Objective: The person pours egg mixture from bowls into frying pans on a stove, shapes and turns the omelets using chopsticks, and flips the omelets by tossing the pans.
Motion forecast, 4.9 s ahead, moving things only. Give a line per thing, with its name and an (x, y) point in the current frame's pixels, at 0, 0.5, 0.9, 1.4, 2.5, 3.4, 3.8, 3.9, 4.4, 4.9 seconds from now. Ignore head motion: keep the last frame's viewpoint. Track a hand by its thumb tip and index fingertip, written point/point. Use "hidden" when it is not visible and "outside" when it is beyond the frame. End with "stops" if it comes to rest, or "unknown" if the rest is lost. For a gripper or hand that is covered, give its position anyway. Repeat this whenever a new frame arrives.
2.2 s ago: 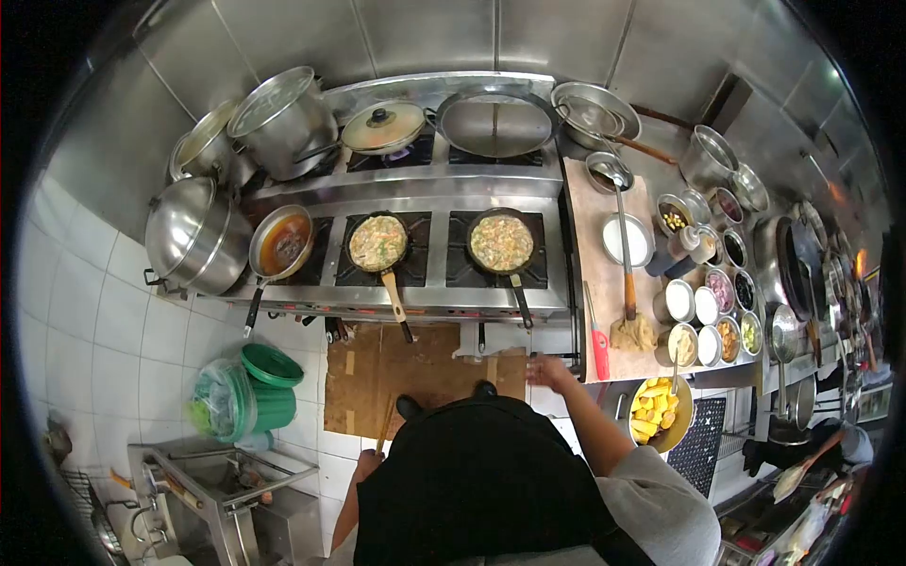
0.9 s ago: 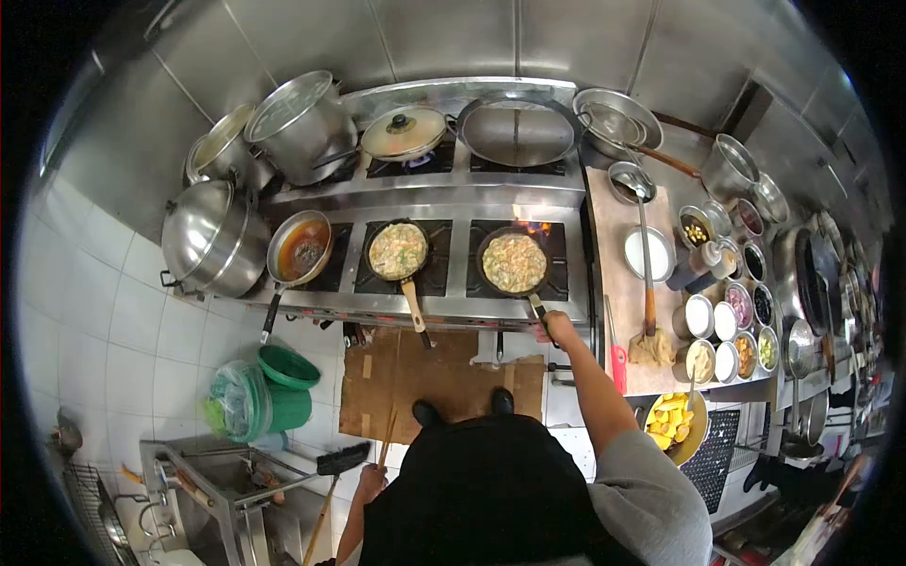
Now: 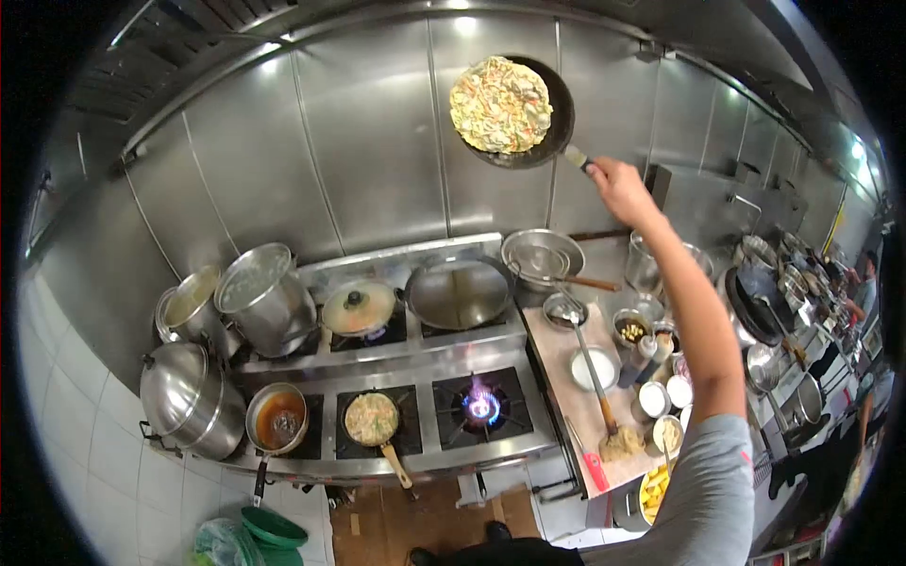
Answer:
black-handled frying pan: (521, 113) (491, 366) (493, 428) (481, 405) stops
yellow vegetable omelet: (500, 105) (491, 367) (491, 430) (482, 403) (477, 399) stops
long wooden chopstick: outside outside (321, 530) (405, 455) (421, 434) (431, 436) (427, 434) (422, 439) (410, 436) (414, 430)
long wooden chopstick: outside (353, 553) (325, 535) (412, 464) (532, 399) (545, 419) (551, 407) (537, 414) (535, 401) (543, 400)
left hand: (400, 559)/(395, 565) outside outside (405, 491)/(407, 493) (411, 449)/(409, 445) (429, 441)/(429, 436) (410, 449)/(409, 445) (405, 453)/(404, 450) (399, 447)/(397, 446) (407, 440)/(406, 440)
right hand: (591, 173)/(597, 181) (535, 400)/(538, 408) (525, 472)/(523, 481) (495, 449)/(500, 447) (530, 401)/(532, 402) (549, 417)/(552, 420) (549, 408)/(551, 410) (534, 412)/(537, 413) (525, 403)/(529, 405) (534, 398)/(537, 401)

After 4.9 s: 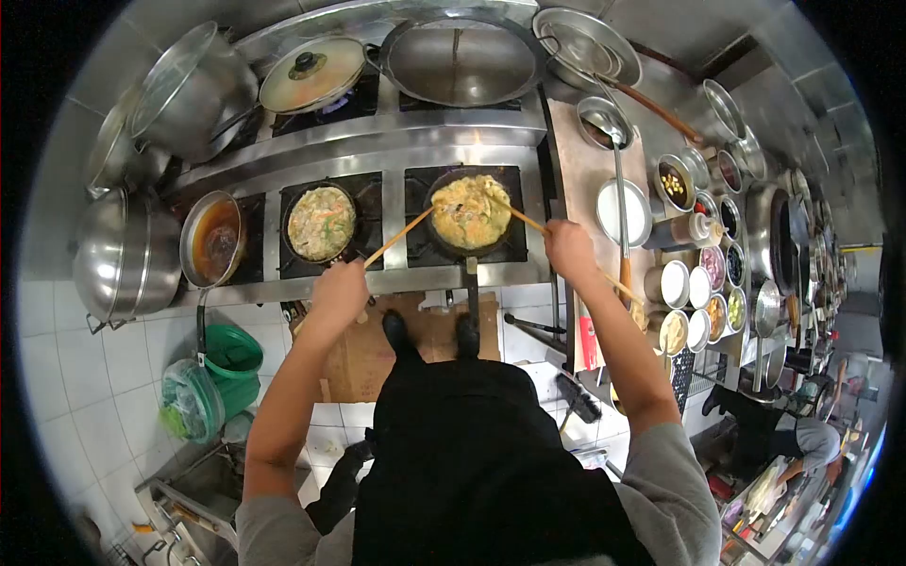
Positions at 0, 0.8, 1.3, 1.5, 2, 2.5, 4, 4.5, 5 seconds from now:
long wooden chopstick: (372, 259) (397, 268) (397, 272) (386, 276) (365, 272) (384, 257) (409, 242) (407, 251) (380, 244)
long wooden chopstick: (558, 238) (581, 256) (586, 240) (570, 252) (566, 238) (561, 249) (571, 269) (560, 277) (555, 240)
left hand: (361, 276)/(360, 272) (387, 282)/(388, 272) (369, 297)/(366, 295) (362, 291)/(361, 288) (345, 287)/(342, 289) (365, 274)/(363, 273) (390, 259)/(390, 259) (395, 261)/(392, 259) (362, 263)/(360, 258)
right hand: (547, 232)/(550, 235) (570, 251)/(573, 254) (575, 240)/(577, 242) (561, 243)/(563, 244) (546, 232)/(548, 234) (548, 247)/(551, 249) (568, 268)/(567, 270) (564, 276)/(563, 280) (550, 238)/(548, 238)

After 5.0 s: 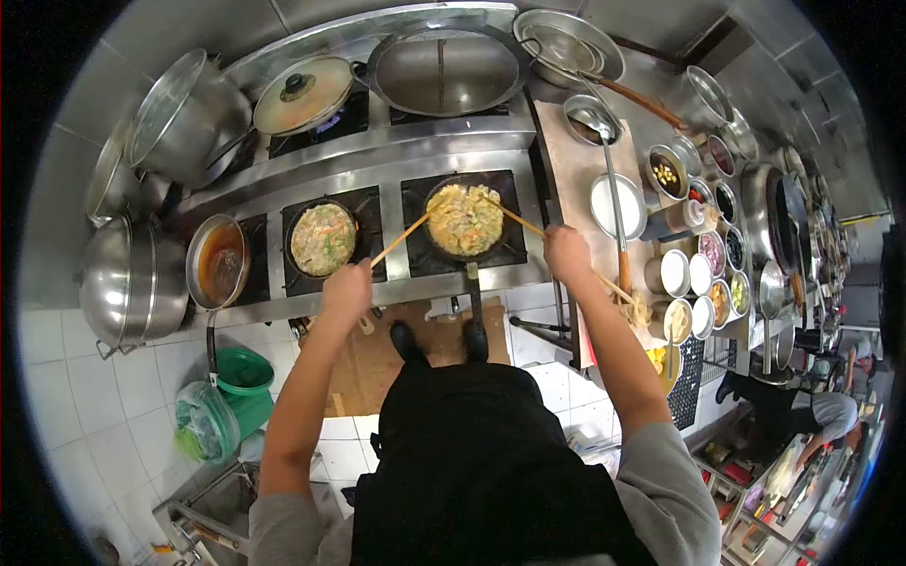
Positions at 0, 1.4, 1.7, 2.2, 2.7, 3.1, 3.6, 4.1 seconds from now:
wooden-handled frying pan: (323, 239) (323, 239) (323, 239) (315, 244) (302, 255) (317, 246) (324, 251) (324, 256)
pale vegetable omelet: (323, 239) (323, 239) (323, 239) (312, 243) (298, 254) (309, 247) (317, 251) (318, 257)
long wooden chopstick: (381, 256) (382, 295) (393, 294) (233, 382) (225, 394) (220, 396) (231, 388) (233, 394)
long wooden chopstick: (551, 239) (550, 266) (419, 284) (250, 377) (241, 395) (236, 397) (246, 392) (248, 397)
left hand: (364, 275)/(362, 271) (377, 321)/(371, 320) (403, 332)/(412, 336) (262, 416)/(270, 419) (244, 433)/(251, 440) stops
right hand: (546, 238)/(544, 238) (546, 268)/(546, 267) (420, 285)/(416, 278) (345, 299)/(342, 308) (325, 309)/(340, 317) (338, 303)/(353, 311) (346, 302)/(352, 314) (348, 313)/(352, 326)

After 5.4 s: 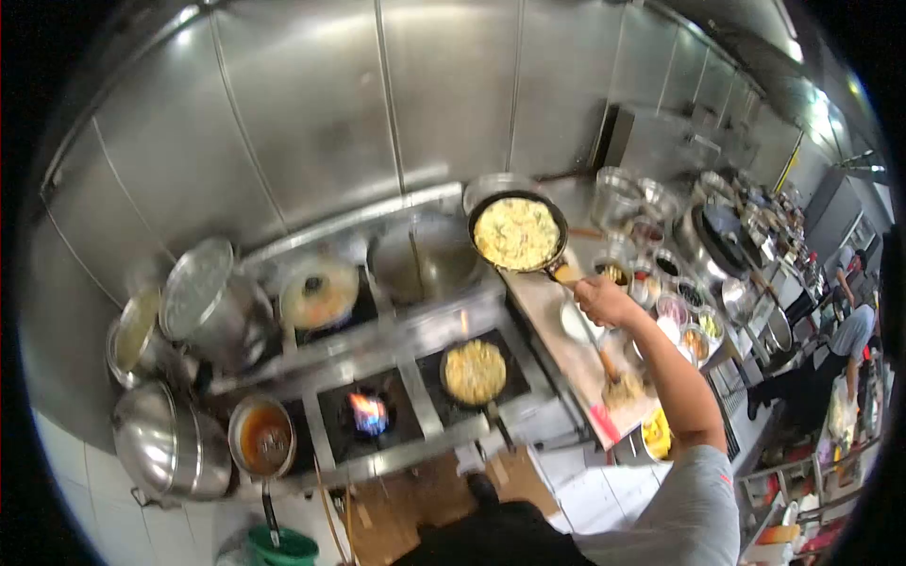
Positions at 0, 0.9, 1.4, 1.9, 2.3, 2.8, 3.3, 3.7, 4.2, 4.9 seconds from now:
wooden-handled frying pan: (518, 232) (362, 417) stops
pale vegetable omelet: (517, 233) (359, 418) (342, 427) (347, 418) (341, 419) (337, 421) (328, 424) (325, 425) (334, 422) (339, 421)
long wooden chopstick: (331, 521) (290, 534) (352, 478) (312, 467) (306, 472) (300, 452) (299, 464) (288, 474) (294, 461) (306, 454)
long wooden chopstick: (350, 524) (310, 534) (357, 477) (411, 408) (395, 416) (412, 437) (413, 432) (392, 427) (404, 429) (422, 412)
left hand: (347, 564)/(345, 563) outside (358, 506)/(363, 506) (314, 482)/(311, 470) (300, 488)/(300, 484) (298, 462)/(298, 453) (291, 480)/(293, 472) (284, 482)/(285, 480) (291, 471)/(292, 467) (301, 467)/(302, 460)
right hand: (570, 309)/(574, 325) (383, 463)/(392, 467) (360, 486)/(361, 491) (418, 412)/(414, 407) (400, 418)/(399, 414) (417, 438)/(418, 437) (411, 437)/(410, 434) (391, 430)/(390, 429) (405, 427)/(409, 427) (421, 415)/(422, 414)

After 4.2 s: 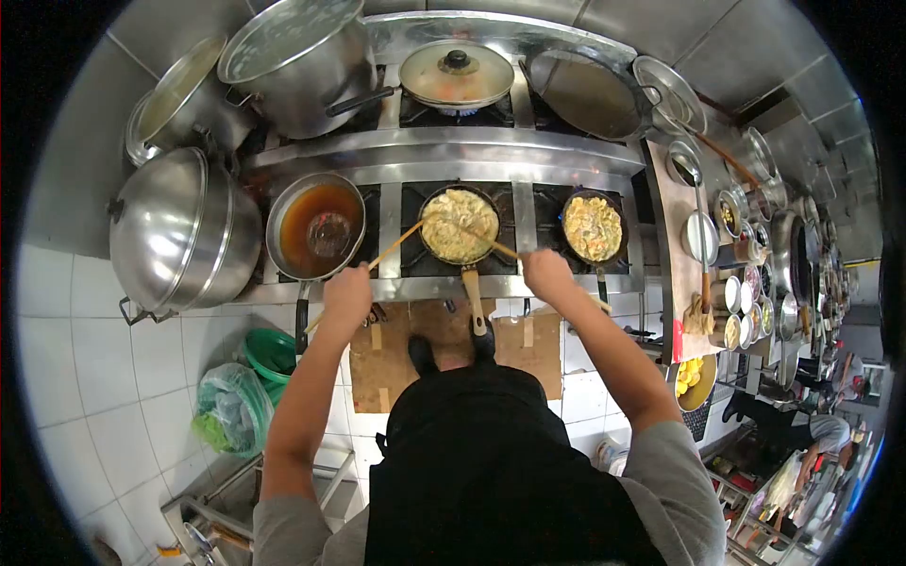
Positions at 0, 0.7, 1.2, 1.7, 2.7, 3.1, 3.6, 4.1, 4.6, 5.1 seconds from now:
long wooden chopstick: (371, 265) (387, 258) (397, 289) (370, 287) (364, 264) (378, 271) (393, 269) (391, 273) (362, 277) (387, 251)
long wooden chopstick: (527, 260) (556, 249) (582, 216) (554, 261) (555, 265) (559, 280) (563, 255) (551, 278) (542, 259) (525, 254)
left hand: (363, 277)/(364, 273) (377, 274)/(378, 264) (385, 300)/(388, 297) (360, 295)/(359, 297) (357, 275)/(356, 276) (374, 279)/(373, 282) (385, 278)/(384, 281) (376, 281)/(377, 276) (351, 294)/(352, 284) (377, 264)/(378, 253)
right hand: (533, 259)/(532, 260) (555, 252)/(552, 251) (572, 218)/(569, 219) (548, 258)/(543, 257) (547, 268)/(544, 268) (564, 276)/(561, 276) (563, 263)/(560, 263) (556, 276)/(552, 275) (538, 264)/(534, 262) (529, 258)/(526, 256)

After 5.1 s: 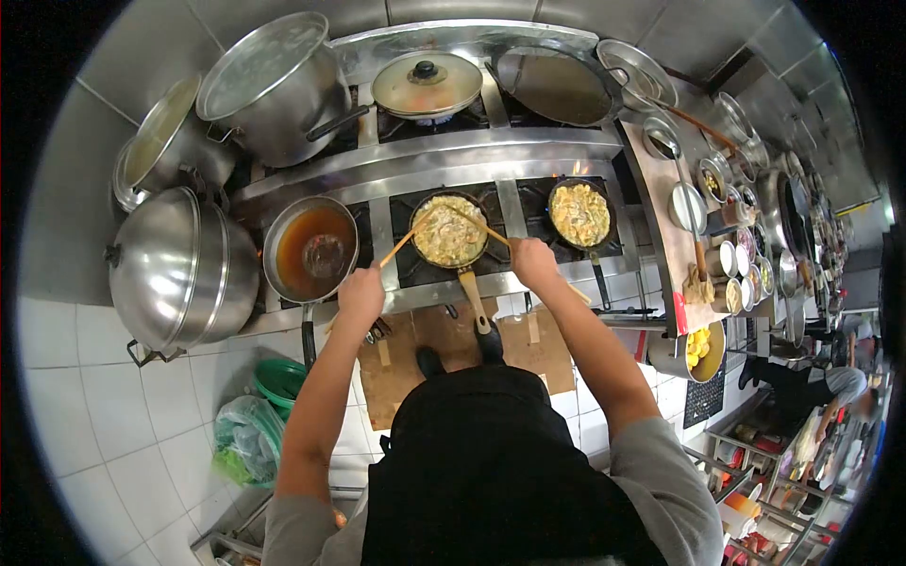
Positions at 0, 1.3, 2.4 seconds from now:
long wooden chopstick: (382, 263) (376, 291) (364, 288)
long wooden chopstick: (517, 248) (547, 290) (557, 284)
left hand: (374, 277)/(374, 267) (362, 303)/(361, 302) (351, 305)/(350, 302)
right hand: (521, 251)/(518, 250) (540, 286)/(539, 288) (556, 288)/(555, 286)

